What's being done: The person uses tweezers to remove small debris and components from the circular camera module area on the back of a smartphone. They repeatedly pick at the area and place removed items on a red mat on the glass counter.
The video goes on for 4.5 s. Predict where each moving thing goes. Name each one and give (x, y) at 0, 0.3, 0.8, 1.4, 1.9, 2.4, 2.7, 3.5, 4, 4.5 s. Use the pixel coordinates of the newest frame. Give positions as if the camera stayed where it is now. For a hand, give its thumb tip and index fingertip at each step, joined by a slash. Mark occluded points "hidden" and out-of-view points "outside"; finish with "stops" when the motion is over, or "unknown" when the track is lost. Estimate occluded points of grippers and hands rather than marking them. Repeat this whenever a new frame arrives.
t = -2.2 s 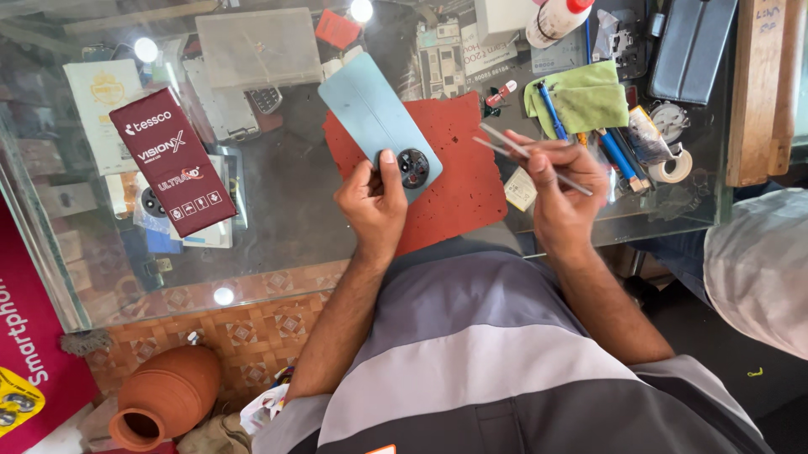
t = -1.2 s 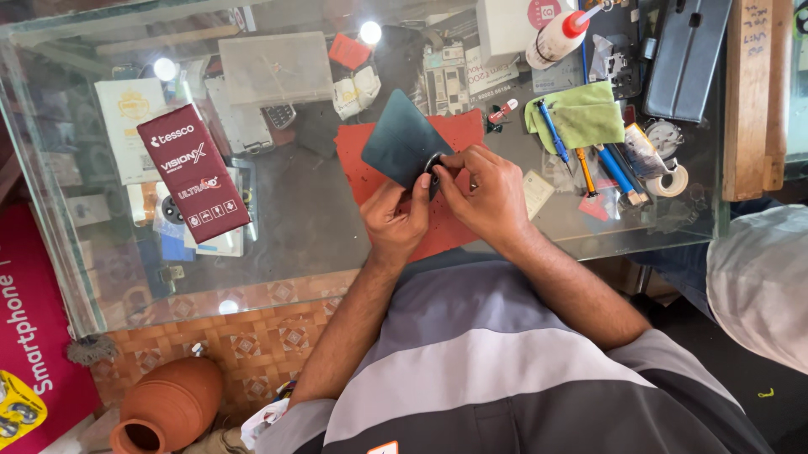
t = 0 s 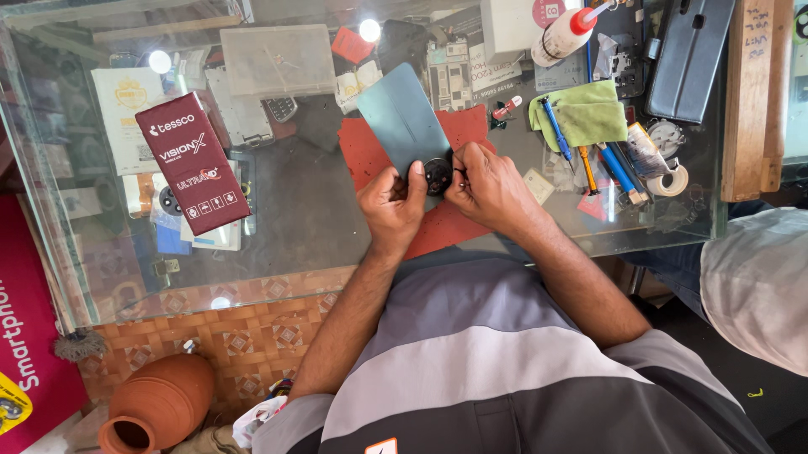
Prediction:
blue-grey smartphone back panel: (408, 132) (404, 132) (393, 130) (403, 132) (411, 132) (425, 136) (423, 133) (403, 124) (404, 131) (409, 130)
metal tweezers: (472, 183) (476, 194) (483, 214) (541, 147) (499, 182) (500, 177) (494, 193) (522, 170) (492, 185) (483, 180)
left hand: (418, 163)/(403, 198) (414, 163)/(402, 195) (407, 157)/(399, 189) (412, 160)/(398, 194) (419, 162)/(408, 191) (430, 169)/(422, 185) (425, 164)/(419, 182) (409, 161)/(410, 161) stops
right hand: (455, 176)/(465, 163) (460, 189)/(468, 174) (462, 205)/(468, 192) (528, 123)/(521, 116) (454, 173)/(459, 156) (448, 178)/(448, 168) (458, 174)/(458, 164) (502, 175)/(506, 170) (478, 185)/(486, 174) (477, 183)/(481, 177)

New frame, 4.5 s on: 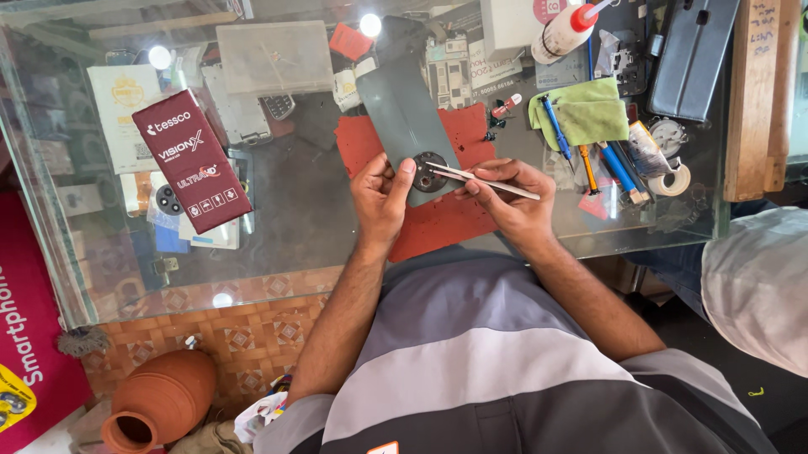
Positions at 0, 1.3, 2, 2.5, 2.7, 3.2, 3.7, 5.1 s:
blue-grey smartphone back panel: (408, 130) (397, 126) (398, 126) (403, 126) (405, 126) (405, 127) (405, 124) (431, 134)
metal tweezers: (484, 180) (528, 148) (518, 56) (549, 76) (554, 107) (556, 101) (555, 115) (499, 196)
left hand: (408, 164)/(412, 158) (407, 159)/(410, 156) (407, 161)/(411, 159) (410, 158)/(412, 164) (411, 158)/(410, 174) (412, 161)/(413, 169) (411, 163)/(415, 161) (408, 153)/(409, 162)
right hand: (477, 183)/(481, 178) (523, 146)/(529, 137) (513, 57)/(520, 39) (547, 72)/(550, 66) (549, 98)/(552, 93) (556, 100)/(559, 90) (544, 110)/(553, 106) (481, 195)/(488, 189)

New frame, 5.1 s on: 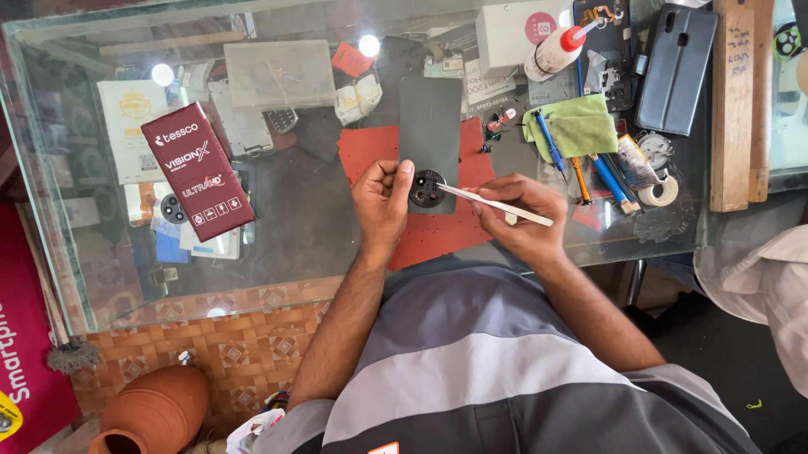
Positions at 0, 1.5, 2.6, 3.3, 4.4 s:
right hand: (478, 203)/(484, 198) (473, 197)/(485, 193) (474, 194)/(486, 195) (476, 184)/(480, 182) (474, 195)/(476, 190)

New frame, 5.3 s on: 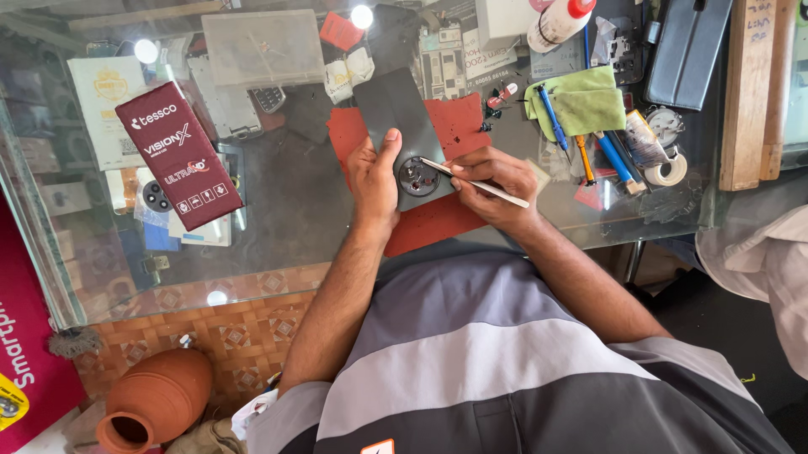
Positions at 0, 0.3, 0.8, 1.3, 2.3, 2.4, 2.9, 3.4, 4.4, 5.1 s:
blue-grey smartphone back panel: (403, 137) (403, 137) (408, 138) (417, 139) (420, 138) (416, 135) (414, 133) (401, 132) (412, 131) (396, 126)
metal tweezers: (473, 182) (472, 172) (510, 168) (488, 178) (484, 168) (488, 165) (483, 208) (510, 159) (456, 192) (493, 169)
left hand: (394, 131)/(392, 152) (391, 130)/(389, 155) (399, 138)/(411, 144) (415, 143)/(413, 168) (425, 142)/(422, 160) (422, 139)/(422, 155) (420, 144)/(420, 158) (406, 140)/(409, 160) (427, 152)/(423, 162) (402, 142)/(404, 163)
right hand: (454, 176)/(459, 171) (454, 173)/(457, 166) (489, 162)/(488, 149) (447, 183)/(453, 166) (470, 150)/(481, 139) (476, 147)/(486, 135) (470, 185)/(470, 178) (510, 139)/(497, 127) (442, 175)/(454, 161) (465, 168)/(466, 149)

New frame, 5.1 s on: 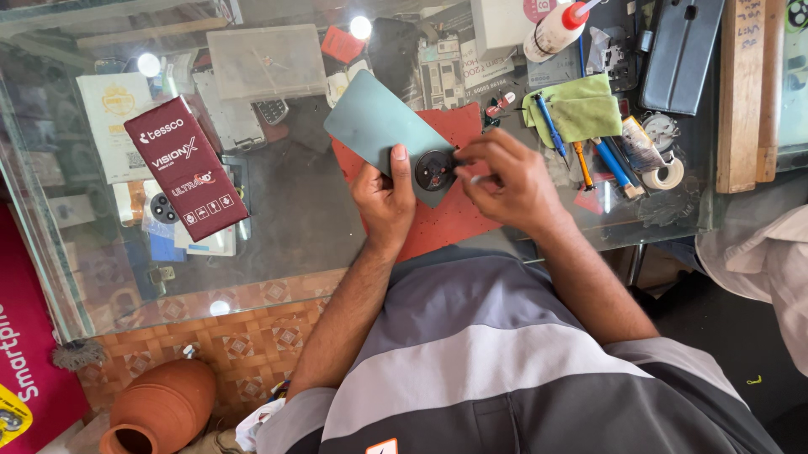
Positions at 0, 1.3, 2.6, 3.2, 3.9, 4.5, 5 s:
blue-grey smartphone back panel: (395, 136) (388, 137) (383, 143) (417, 144) (438, 141) (450, 145) (437, 147)
metal tweezers: (490, 175) (493, 174) (508, 150) (502, 139) (512, 161) (476, 197) (464, 199)
left hand: (401, 152)/(403, 172) (391, 148)/(394, 175) (406, 186)/(379, 144) (390, 174)/(387, 148) (385, 154)/(396, 160) (399, 154)/(408, 164) (388, 155)/(398, 164)
right hand: (463, 175)/(463, 157) (479, 148)/(490, 153) (496, 149)/(501, 140) (507, 164)/(498, 142) (500, 166)/(508, 156) (459, 193)/(463, 182) (446, 190)/(451, 185)

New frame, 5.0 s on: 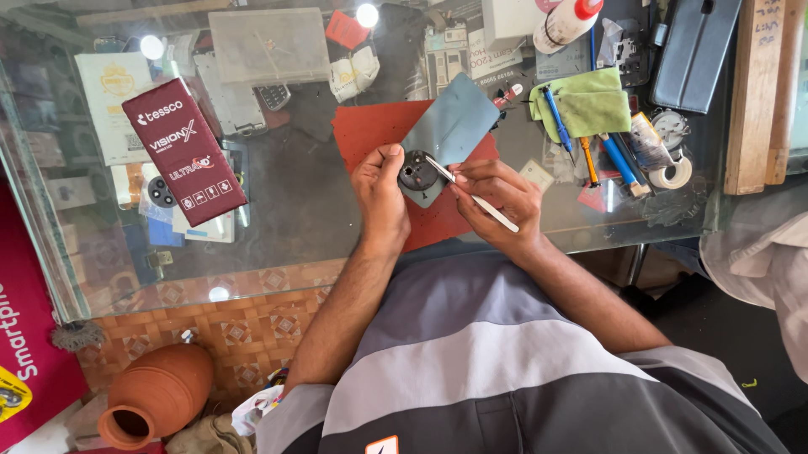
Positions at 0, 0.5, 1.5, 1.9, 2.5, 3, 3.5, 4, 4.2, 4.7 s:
metal tweezers: (472, 193) (469, 186) (474, 178) (484, 181) (474, 183) (473, 180) (467, 179) (464, 177) (467, 172) (488, 162)
left hand: (395, 146)/(405, 155) (395, 145)/(404, 154) (396, 145)/(406, 155) (403, 148)/(413, 154) (399, 149)/(409, 154) (397, 150)/(406, 155) (393, 147)/(399, 149) (390, 150)/(396, 150) (392, 147)/(402, 149) (413, 155)/(423, 155)
right hand: (454, 184)/(459, 179) (453, 181)/(457, 174) (453, 174)/(459, 164) (470, 179)/(474, 163) (462, 179)/(470, 175) (458, 176)/(464, 172) (452, 173)/(457, 168) (448, 174)/(453, 166) (454, 170)/(458, 163) (468, 169)/(465, 153)

